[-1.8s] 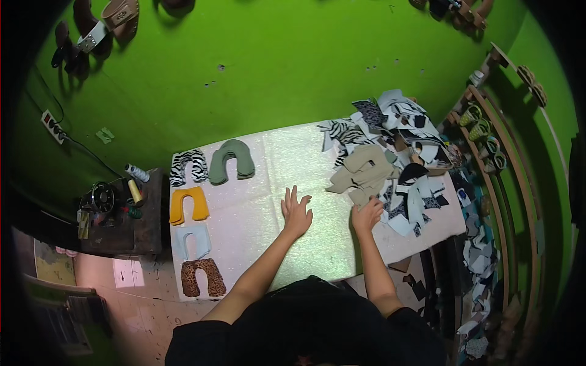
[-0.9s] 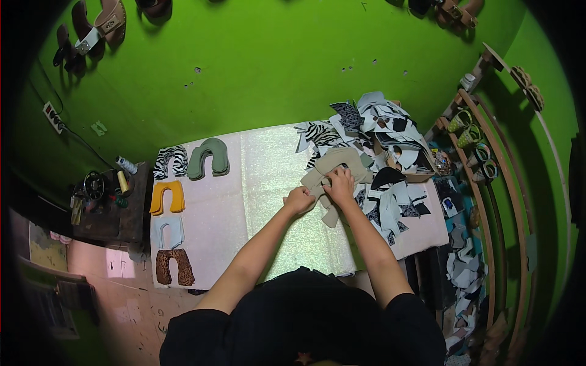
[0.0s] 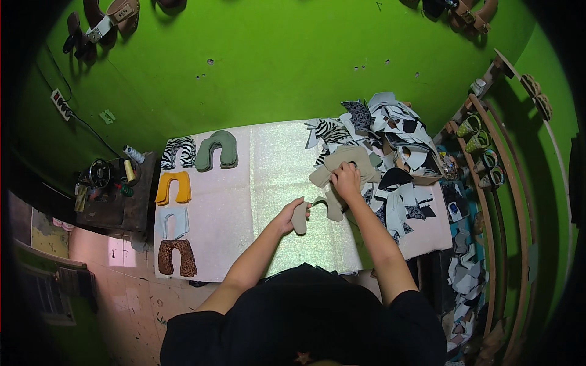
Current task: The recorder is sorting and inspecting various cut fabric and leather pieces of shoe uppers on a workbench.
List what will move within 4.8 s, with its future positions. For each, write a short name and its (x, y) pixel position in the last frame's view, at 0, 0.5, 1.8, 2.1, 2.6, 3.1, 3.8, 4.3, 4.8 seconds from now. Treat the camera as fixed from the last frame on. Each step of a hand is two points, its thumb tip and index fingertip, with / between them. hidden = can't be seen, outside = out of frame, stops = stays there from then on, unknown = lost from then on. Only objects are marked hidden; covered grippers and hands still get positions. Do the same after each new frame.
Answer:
green U-shaped upper with beige backing: (314, 204) (315, 207) (276, 226) (262, 214) (260, 196) (266, 212) (261, 199) (250, 200) (237, 206)
green U-shaped upper with beige backing: (351, 156) (356, 164) (294, 210) (285, 202) (269, 227) (283, 197) (267, 201) (258, 198) (241, 202)
left hand: (303, 200)/(309, 205) (304, 206)/(309, 206) (283, 221)/(295, 215) (260, 199)/(277, 199) (258, 199)/(266, 188) (261, 212)/(276, 197) (257, 197)/(267, 187) (248, 214)/(243, 197) (234, 215)/(234, 210)
right hand: (333, 177)/(335, 175) (359, 165)/(361, 163) (298, 204)/(299, 196) (281, 203)/(287, 199) (268, 222)/(267, 212) (280, 193)/(284, 186) (260, 222)/(265, 191) (266, 205)/(257, 195) (245, 196)/(242, 203)

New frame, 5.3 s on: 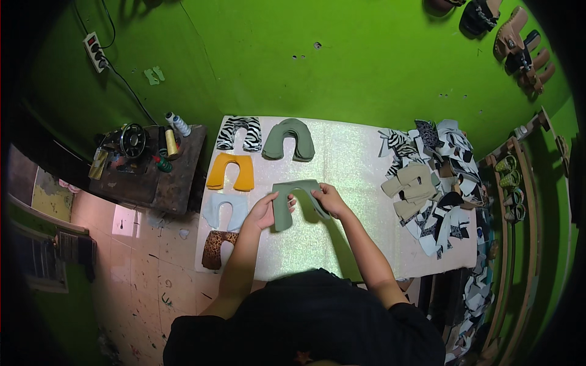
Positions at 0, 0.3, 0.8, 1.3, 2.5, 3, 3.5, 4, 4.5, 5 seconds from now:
green U-shaped upper with beige backing: (298, 189) (294, 153) (289, 136) (288, 133) hidden hidden hidden hidden hidden hidden
green U-shaped upper with beige backing: (298, 186) (294, 150) (289, 134) stops
green U-shaped upper with beige backing: hidden hidden hidden hidden (418, 178) (418, 178) (416, 178) (427, 173) (409, 187) (376, 211)
left hand: (281, 192)/(290, 194) (281, 165)/(286, 163) (272, 152)/(269, 140) (288, 167)/(280, 146) (388, 213)/(391, 199) (398, 201)/(402, 191) (402, 189)/(399, 187) (417, 172)/(411, 173) (408, 189)/(418, 183) (344, 211)/(351, 212)
right hand: (312, 189)/(309, 190) (313, 156)/(315, 149) (304, 147)/(307, 138) (299, 156)/(302, 144) (401, 215)/(413, 203) (400, 218)/(410, 205) (400, 216)/(410, 203) (407, 205)/(415, 198) (403, 193)/(397, 183) (383, 203)/(377, 199)

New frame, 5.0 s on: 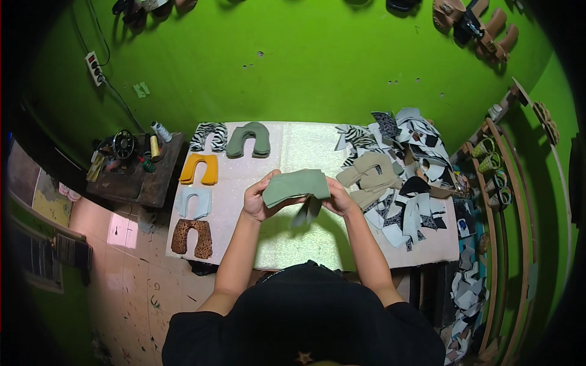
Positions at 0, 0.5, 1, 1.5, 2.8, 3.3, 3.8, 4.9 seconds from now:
green U-shaped upper with beige backing: (301, 185) (261, 177) (258, 191) (253, 182) (249, 131) stops
left hand: (265, 182)/(275, 185) (216, 183)/(228, 193) (249, 204)/(266, 196) (250, 187)/(251, 184) (234, 148)/(234, 139) (236, 151)/(236, 143) (249, 152)/(249, 137) (278, 192)/(279, 180)
right hand: (320, 183)/(314, 181) (285, 188)/(278, 182) (275, 192)/(277, 192) (270, 188)/(264, 188) (265, 139)/(269, 135) (266, 142)/(272, 140) (265, 145)/(272, 138) (325, 193)/(326, 186)

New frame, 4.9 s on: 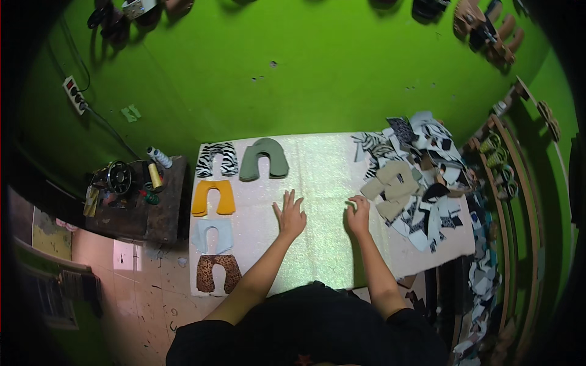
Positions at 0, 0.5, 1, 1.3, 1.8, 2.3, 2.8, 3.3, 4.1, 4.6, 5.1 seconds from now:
green U-shaped upper with beige backing: (396, 176) (396, 176) (396, 176) (396, 176) (396, 181) (401, 175) (376, 190) (345, 226) (299, 230) (292, 222) (279, 199)
left hand: (302, 212)/(301, 200) (368, 211)/(370, 199) (387, 204)/(390, 191) (383, 202)/(387, 190) (386, 190)/(385, 186) (386, 179)/(384, 179) (364, 193)/(367, 192) (327, 236)/(338, 238) (284, 231)/(299, 233) (273, 213)/(290, 225) (263, 205)/(274, 202)
right hand: (350, 208)/(351, 200) (391, 213)/(395, 205) (390, 212)/(393, 203) (391, 211)/(392, 202) (390, 209)/(392, 201) (390, 203)/(393, 195) (371, 205)/(370, 199) (355, 225)/(348, 218) (325, 226)/(323, 221) (317, 213)/(316, 218) (294, 203)/(291, 205)

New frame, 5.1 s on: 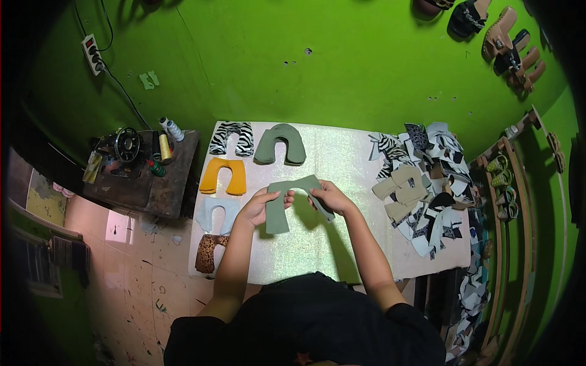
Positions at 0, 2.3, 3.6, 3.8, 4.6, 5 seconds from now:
green U-shaped upper with beige backing: (296, 185) (280, 135) stops
left hand: (279, 189)/(289, 187) (287, 174)/(281, 153) (398, 204)/(401, 194) (397, 203)/(399, 192) (398, 193)/(404, 186) (401, 189)/(403, 183)
right hand: (309, 191)/(305, 193) (321, 190)/(331, 175) (396, 222)/(404, 207) stops

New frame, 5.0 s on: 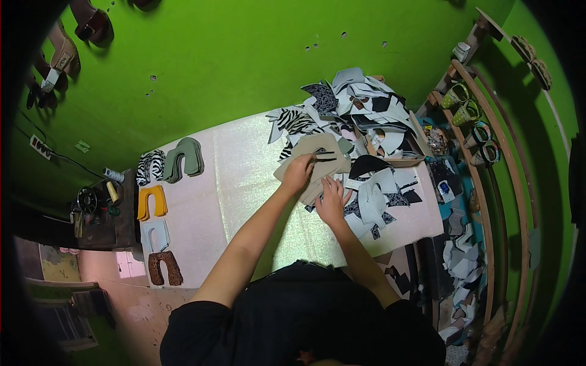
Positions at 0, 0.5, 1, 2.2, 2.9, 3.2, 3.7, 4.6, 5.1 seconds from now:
green U-shaped upper with beige backing: (315, 155) (318, 160) (317, 148) (203, 223) (178, 223) (185, 212) (191, 178) (188, 151) (186, 150)
left hand: (312, 164)/(314, 156) (311, 163)/(308, 160) (308, 146)/(305, 143) (182, 245)/(192, 233) (160, 226)/(165, 224) (171, 213)/(175, 208) (180, 193)/(185, 190) (177, 171)/(176, 163) unknown
right hand: (318, 199)/(324, 180) (318, 199)/(325, 180) (316, 196)/(325, 179) (222, 221)/(216, 214) (185, 217)/(187, 214) (193, 218)/(194, 220) (202, 177)/(202, 175) (201, 159)/(201, 150) (191, 170)/(194, 150)

